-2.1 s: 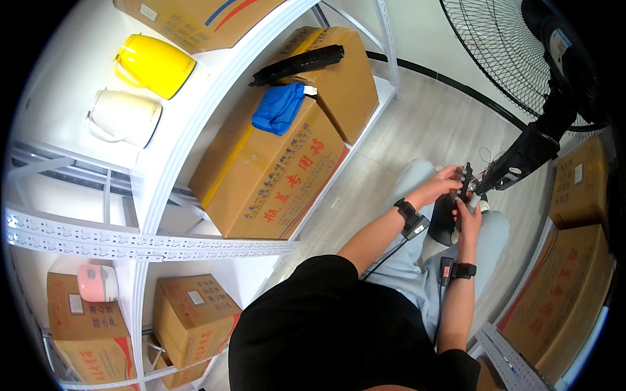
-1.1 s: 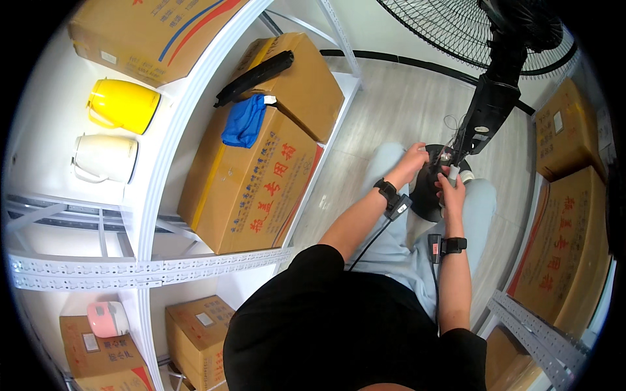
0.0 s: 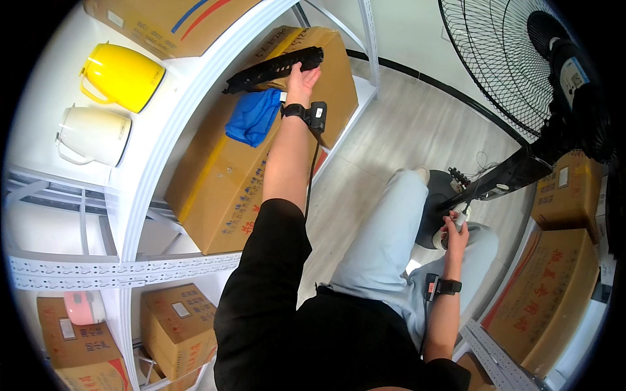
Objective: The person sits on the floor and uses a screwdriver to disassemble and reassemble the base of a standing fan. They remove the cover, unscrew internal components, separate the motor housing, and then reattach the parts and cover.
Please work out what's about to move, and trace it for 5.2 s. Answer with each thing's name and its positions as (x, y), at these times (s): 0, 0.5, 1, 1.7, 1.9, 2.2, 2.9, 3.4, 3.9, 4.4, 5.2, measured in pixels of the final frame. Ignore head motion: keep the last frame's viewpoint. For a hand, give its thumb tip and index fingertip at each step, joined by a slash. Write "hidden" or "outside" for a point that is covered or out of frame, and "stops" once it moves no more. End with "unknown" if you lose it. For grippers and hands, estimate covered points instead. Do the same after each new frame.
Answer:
black plastic fan cover panel: (275, 69) (315, 76) (434, 171) (423, 171) (412, 164) (405, 160) (404, 159) (413, 175) (431, 203) stops
gray-handled screwdriver: (461, 219) (458, 214) (452, 228) (451, 218) (457, 211) (448, 187) (443, 186) (462, 192) (449, 195) (449, 187) (457, 193)
round white fan timer with red wires: hidden hidden hidden hidden hidden hidden hidden (445, 183) (433, 191) (435, 185) (434, 186)
left hand: (298, 61)/(309, 64) (340, 90)/(342, 92) (424, 195)/(428, 192) (414, 155)/(421, 164) (406, 155)/(413, 160) (401, 154)/(406, 159) (402, 158)/(403, 160) (403, 161)/(413, 167) (416, 172)/(434, 180) (425, 178)/(433, 182) (431, 185)/(431, 181)
right hand: (447, 218)/(450, 212) (445, 212)/(448, 206) (461, 211)/(452, 204) (440, 216)/(440, 211) (448, 207)/(446, 209) (446, 194)/(451, 189) (444, 191)/(448, 189) (445, 190)/(451, 180) (434, 200)/(443, 188) (437, 191)/(446, 179) (442, 193)/(452, 186)

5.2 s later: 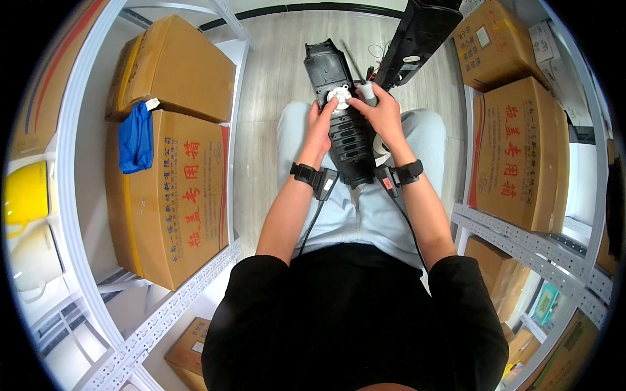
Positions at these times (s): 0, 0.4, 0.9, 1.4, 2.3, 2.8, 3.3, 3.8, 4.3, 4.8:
gray-handled screwdriver: (367, 92) (371, 97) (370, 108) (365, 109) (377, 119) (383, 125) (382, 131) (384, 132) (382, 132) (385, 120)
left hand: (335, 98)/(334, 95) (336, 100)/(335, 95) (337, 100)/(336, 97) (337, 99)/(338, 96) (340, 99)/(312, 79) (329, 96)/(337, 92) (328, 96)/(337, 97) (331, 98)/(336, 97) (331, 97)/(337, 98) (326, 95)/(333, 95)
right hand: (350, 100)/(359, 88) (355, 105)/(360, 96) (366, 114)/(357, 96) (363, 132)/(353, 94) (396, 139)/(365, 105) (409, 149)/(371, 114) (407, 157)/(372, 121) (408, 158)/(374, 121) (395, 156)/(382, 121) (394, 132)/(393, 116)

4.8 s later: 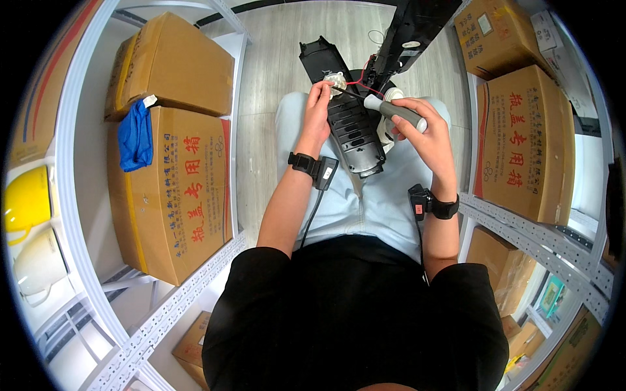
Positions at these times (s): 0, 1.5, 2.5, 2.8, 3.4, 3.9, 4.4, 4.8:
gray-handled screwdriver: (385, 108) (376, 107) (363, 82) (359, 88) (358, 104) (361, 108) (357, 95) (359, 93)
left hand: (325, 84)/(332, 84) (323, 82)/(333, 73) (335, 91)/(337, 74) (348, 98)/(330, 71) (346, 92)/(326, 70) (346, 94)/(327, 73) (343, 100)/(330, 73) (343, 99)/(331, 73)
right hand: (395, 119)/(393, 103) (389, 116)/(389, 100) (351, 89)/(359, 68) (366, 96)/(365, 72) (370, 117)/(366, 96) (366, 124)/(364, 100) (358, 106)/(366, 85) (363, 103)/(371, 80)

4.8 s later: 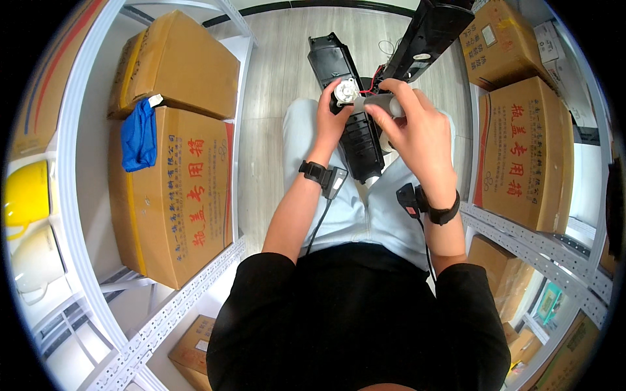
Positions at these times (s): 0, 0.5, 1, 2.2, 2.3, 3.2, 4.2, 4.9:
gray-handled screwdriver: (373, 104) (377, 104) (377, 103) (373, 102) (372, 103) (371, 101) (393, 76) (378, 79)
right hand: (376, 113)/(385, 91) (380, 108)/(391, 90) (372, 112)/(391, 94) (381, 109)/(391, 91) (378, 111)/(390, 93) (376, 110)/(384, 88) (406, 90)/(415, 72) (386, 89)/(395, 73)

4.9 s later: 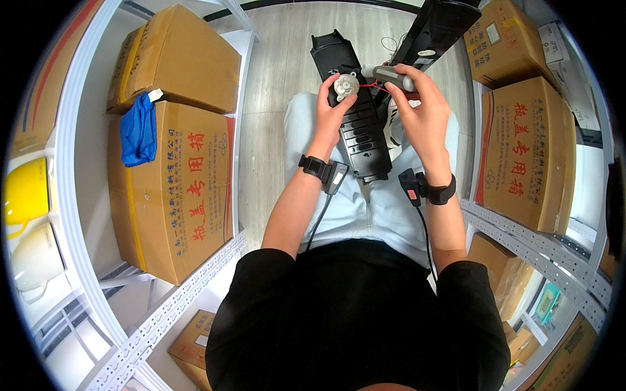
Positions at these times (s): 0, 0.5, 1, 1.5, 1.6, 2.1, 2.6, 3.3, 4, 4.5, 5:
gray-handled screwdriver: (381, 74) (382, 76) (380, 78) (378, 79) (378, 79) (374, 76) (369, 77) (391, 91) (393, 92) (395, 94) (402, 92)
left hand: (356, 96)/(339, 75) (357, 98)/(342, 78) (357, 98)/(342, 78) (357, 97)/(342, 78) (357, 98)/(343, 78) (357, 98)/(343, 80) (357, 98)/(345, 82) (350, 91)/(346, 83) (348, 90)/(350, 86) stops
right hand: (389, 84)/(399, 69) (390, 86)/(399, 72) (388, 87)/(396, 72) (387, 88)/(392, 73) (386, 87)/(392, 72) (383, 85)/(390, 70) (376, 84)/(383, 70) (407, 103)/(415, 85) (409, 103)/(418, 86) (411, 105)/(420, 89) (420, 104)/(426, 85)

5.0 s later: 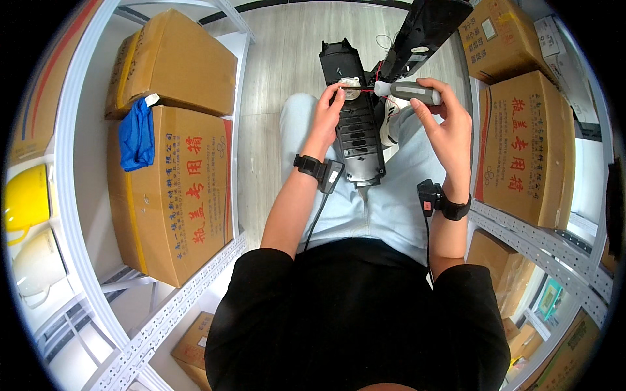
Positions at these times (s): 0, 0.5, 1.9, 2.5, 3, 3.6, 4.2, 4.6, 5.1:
gray-handled screwdriver: (396, 90) (404, 80) (379, 57) (383, 53) (386, 57) stops
left hand: (343, 90)/(348, 86) (349, 92)/(343, 79) (354, 97)/(350, 83) stops
right hand: (414, 101)/(420, 82) (417, 90)/(425, 72) (372, 57)/(384, 31) (375, 54)/(383, 25) (375, 59)/(382, 27) (374, 57)/(375, 26) (373, 59)/(377, 27) (377, 62)/(382, 28) (379, 60)/(378, 27)

